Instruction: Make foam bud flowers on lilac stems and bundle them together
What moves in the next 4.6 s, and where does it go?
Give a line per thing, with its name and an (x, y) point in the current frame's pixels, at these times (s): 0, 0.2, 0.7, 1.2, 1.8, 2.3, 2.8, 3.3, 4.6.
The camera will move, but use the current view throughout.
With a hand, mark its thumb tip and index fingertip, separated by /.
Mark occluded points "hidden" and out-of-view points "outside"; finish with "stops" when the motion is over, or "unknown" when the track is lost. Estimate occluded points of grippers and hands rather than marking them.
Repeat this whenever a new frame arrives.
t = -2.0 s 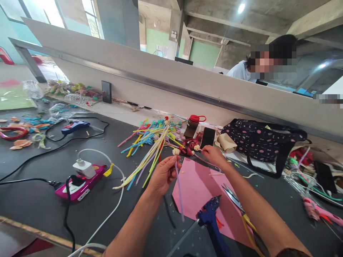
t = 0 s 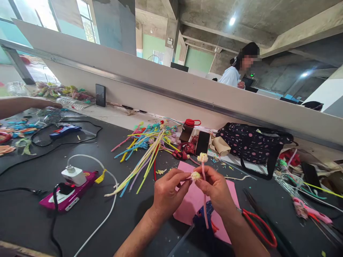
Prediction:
cream foam bud on lilac stem: (181, 183) (184, 182) (186, 184) (181, 188) (178, 180) (178, 194) (182, 192) (185, 185) (185, 190)
cream foam bud on pink stem: (205, 190) (211, 187) (206, 189) (198, 194) (197, 188) (197, 194) (199, 193) (197, 188) (195, 188)
left hand: (189, 183)/(193, 177) (190, 183)/(190, 173) (192, 182)/(193, 185) (189, 177)/(192, 181) (182, 171)/(186, 169) (189, 179)/(189, 179) (190, 179)/(192, 184) (190, 180)/(190, 180) (189, 179)/(186, 183)
right hand: (196, 180)/(196, 174) (204, 174)/(201, 170) (206, 168)/(199, 165) (191, 178)/(189, 175) (197, 172)/(190, 170) (190, 183)/(192, 185) stops

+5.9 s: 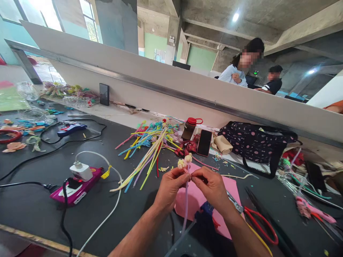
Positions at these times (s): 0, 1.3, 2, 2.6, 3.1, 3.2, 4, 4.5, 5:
cream foam bud on lilac stem: (187, 187) (182, 186) (184, 182) (185, 182) (184, 183) (185, 184) (190, 185) (185, 180) (185, 182)
cream foam bud on pink stem: (196, 179) (195, 180) (196, 182) (197, 183) (199, 190) (200, 192) (201, 192) (197, 188) (198, 191)
left hand: (190, 175)/(191, 175) (189, 172)/(189, 173) (189, 173)/(188, 175) (189, 173)/(188, 175) (190, 175)/(190, 178) (191, 176)/(191, 180) (195, 180)/(195, 185) (189, 175)/(188, 180) (190, 175)/(188, 182)
right hand: (194, 178)/(192, 179) (193, 179)/(192, 182) (190, 180)/(190, 178) (189, 181)/(189, 177) (191, 180)/(192, 177) (192, 179)/(193, 176) (198, 175)/(198, 176) (203, 169)/(198, 166) (205, 168)/(200, 168)

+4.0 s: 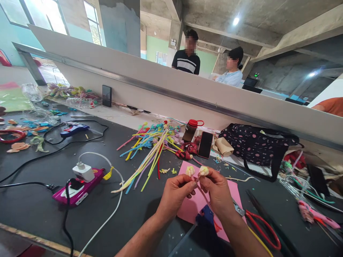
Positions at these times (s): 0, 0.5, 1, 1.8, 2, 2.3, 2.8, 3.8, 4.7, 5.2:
cream foam bud on lilac stem: (192, 187) (187, 183) (187, 184) (187, 184) (187, 185) (187, 186) (189, 186) (184, 183) stops
left hand: (196, 182)/(196, 187) (191, 177)/(189, 182) (192, 178)/(189, 184) (193, 177)/(190, 183) (193, 177)/(190, 183) (193, 178)/(191, 183) (194, 178)/(191, 185) (191, 176)/(188, 181) stops
right hand: (200, 177)/(200, 179) (204, 171)/(200, 168) (206, 170)/(201, 170) (202, 174)/(198, 172) (202, 177)/(199, 174) (204, 178)/(203, 178) (197, 177)/(197, 179) (247, 160)/(248, 162) (250, 158)/(249, 161) (203, 176)/(201, 173)

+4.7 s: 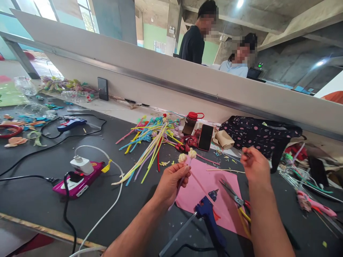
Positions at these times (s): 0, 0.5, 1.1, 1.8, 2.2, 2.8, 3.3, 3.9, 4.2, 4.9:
cream foam bud on lilac stem: (183, 177) (184, 177) (184, 176) (185, 175) (188, 179) (186, 177) (212, 227) (175, 170) (170, 167) (174, 172)
cream foam bud on pink stem: (199, 184) (200, 185) (198, 185) (199, 185) (198, 186) (196, 182) (191, 179) (183, 175) stops
left hand: (189, 167)/(187, 172) (190, 169)/(188, 174) (189, 169)/(189, 173) (191, 171)/(190, 174) (194, 173)/(193, 178) (193, 174)/(192, 178) (224, 234)/(227, 237) (182, 165)/(180, 168) (176, 159)/(174, 163) (180, 162)/(179, 166)
right hand: (251, 150)/(250, 153) (202, 168)/(200, 165) (194, 175)/(193, 178) (194, 174)/(193, 173) (195, 175)/(195, 174) (198, 172)/(192, 167) (187, 180)/(173, 175) (201, 155)/(198, 161) (224, 153)/(226, 157) (199, 161)/(196, 162)

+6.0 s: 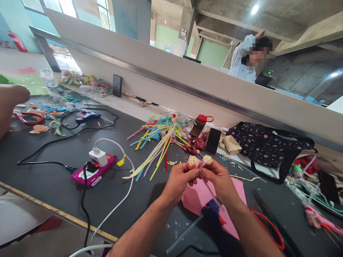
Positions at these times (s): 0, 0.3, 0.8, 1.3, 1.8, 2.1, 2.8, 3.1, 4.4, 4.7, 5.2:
cream foam bud on lilac stem: (196, 174) (194, 172) (197, 175) (204, 182) (201, 180) (201, 179) (206, 189) (201, 180) (196, 182) (199, 180) (199, 181)
cream foam bud on pink stem: (206, 184) (205, 181) (206, 182) (208, 186) (204, 184) (203, 183) (204, 185) (197, 180) (190, 185) (193, 186) (195, 183)
left hand: (200, 170)/(198, 175) (198, 169)/(196, 175) (200, 171)/(199, 177) (207, 184)/(206, 186) (205, 177)/(202, 182) (204, 175)/(201, 180) (207, 192)/(204, 194) (203, 175)/(200, 180) (203, 173)/(199, 179) (205, 174)/(200, 180) (205, 172)/(204, 179)
right hand: (201, 171)/(200, 169) (198, 174)/(199, 169) (200, 174)/(201, 172) (207, 185)/(207, 182) (205, 179)/(204, 179) (203, 180)/(204, 178) (212, 182)/(213, 184) (208, 179)/(206, 182) (203, 175)/(201, 170) (204, 178)/(203, 173) (204, 176)/(203, 172)

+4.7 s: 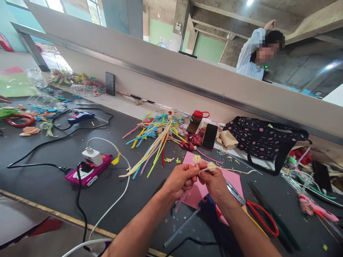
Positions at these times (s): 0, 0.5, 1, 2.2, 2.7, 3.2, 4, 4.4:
cream foam bud on pink stem: (188, 181) (191, 178) (189, 182) (191, 180) (200, 192) (201, 189) (200, 191) (195, 190)
left hand: (199, 169)/(196, 176) (200, 167)/(199, 174) (199, 167)/(202, 170) (199, 168)/(200, 172) (200, 169)/(200, 175) (199, 168)/(200, 171) (198, 167)/(199, 170) (196, 167)/(195, 170)

